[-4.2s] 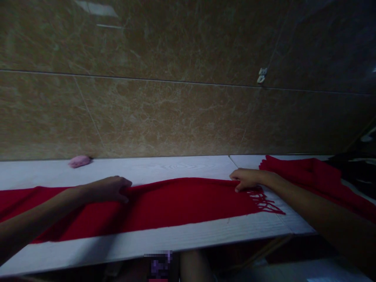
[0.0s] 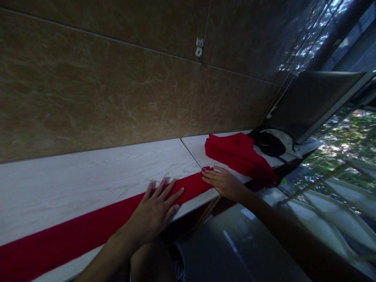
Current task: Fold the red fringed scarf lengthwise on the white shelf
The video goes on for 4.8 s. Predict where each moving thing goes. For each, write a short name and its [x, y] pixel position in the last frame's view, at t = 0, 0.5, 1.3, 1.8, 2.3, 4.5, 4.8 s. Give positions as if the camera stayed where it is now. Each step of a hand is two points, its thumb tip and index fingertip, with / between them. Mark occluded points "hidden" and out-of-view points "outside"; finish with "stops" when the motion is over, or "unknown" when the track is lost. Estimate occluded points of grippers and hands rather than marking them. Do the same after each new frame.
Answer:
red fringed scarf: [59, 243] [39, 251] [55, 245] [76, 210] [60, 215] [24, 236] [5, 240]
right hand: [213, 183]/[200, 180] [184, 174]/[176, 163] [163, 192]/[158, 180] [171, 177]/[166, 167] [170, 180]/[164, 176] [167, 184]/[165, 171] [167, 184]/[166, 171]

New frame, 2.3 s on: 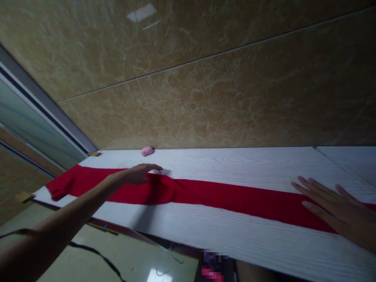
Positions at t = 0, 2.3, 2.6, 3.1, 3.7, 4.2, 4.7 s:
red fringed scarf: [203, 193] [187, 196] [189, 197] [185, 197] [182, 197] [182, 197] [193, 197]
right hand: [308, 208]/[289, 196] [312, 215]/[296, 191] [311, 214]/[298, 191] [315, 215]/[300, 192] [314, 216]/[300, 192] [314, 215]/[300, 192] [267, 200]/[257, 180]

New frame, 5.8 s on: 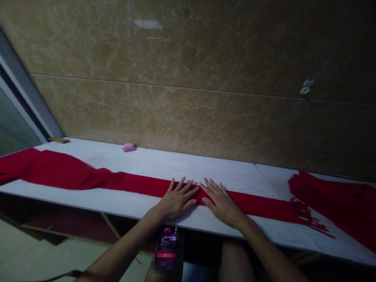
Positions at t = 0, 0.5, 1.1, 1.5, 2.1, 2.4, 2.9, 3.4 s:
red fringed scarf: [153, 186] [157, 184] [155, 185] [158, 184] [163, 186] [162, 184] [149, 185] [154, 188]
left hand: [196, 201]/[199, 188] [195, 195]/[199, 186] [187, 190]/[190, 180] [206, 194]/[206, 182] [207, 197]/[205, 183] [209, 197]/[206, 183] [172, 177]/[177, 168] [121, 187]/[129, 178]
right hand: [203, 198]/[199, 184] [224, 201]/[220, 187] [208, 196]/[207, 182] [211, 195]/[209, 183] [273, 204]/[268, 193] [230, 188]/[228, 178] [216, 190]/[214, 181] [214, 192]/[213, 182]

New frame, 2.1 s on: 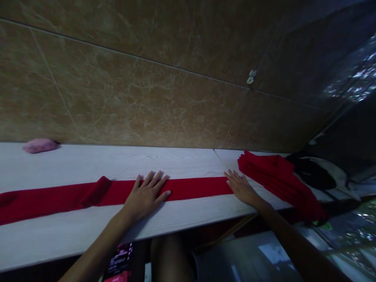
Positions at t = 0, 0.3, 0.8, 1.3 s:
red fringed scarf: [109, 193] [105, 192] [82, 197] [91, 200]
left hand: [168, 192]/[167, 177] [170, 192]/[168, 177] [117, 180]/[125, 167] [16, 215]/[41, 195]
right hand: [227, 182]/[223, 174] [192, 178]/[190, 167] [178, 182]/[176, 173] [176, 185]/[176, 174]

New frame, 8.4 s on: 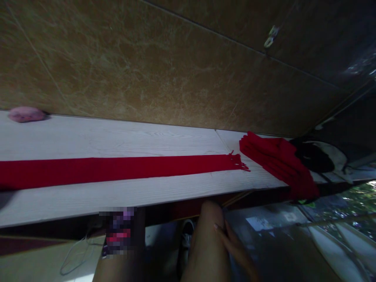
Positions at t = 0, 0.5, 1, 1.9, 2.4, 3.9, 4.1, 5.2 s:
red fringed scarf: [97, 169] [107, 172] [107, 176] [92, 172] [92, 174] [78, 175] stops
right hand: [218, 227]/[214, 216] [232, 153]/[223, 152] [207, 161]/[205, 152] [206, 163]/[205, 152] [209, 161]/[206, 153] [141, 172]/[145, 156] [140, 175]/[145, 157] unknown

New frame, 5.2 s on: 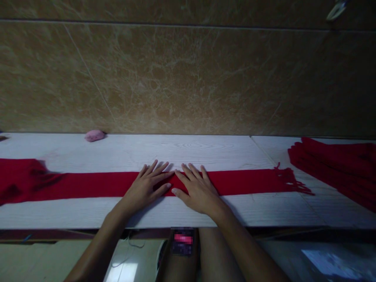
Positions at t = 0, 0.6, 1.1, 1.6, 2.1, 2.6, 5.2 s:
left hand: [170, 185]/[174, 173] [167, 186]/[172, 180] [171, 189]/[176, 170] [184, 189]/[192, 173] [184, 178]/[188, 161] [180, 158]/[183, 149] [55, 159]/[77, 163]

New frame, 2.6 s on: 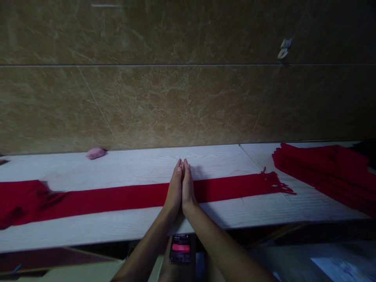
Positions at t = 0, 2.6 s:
red fringed scarf: [120, 198] [129, 198]
left hand: [177, 169]/[179, 161] [65, 178]/[82, 181]

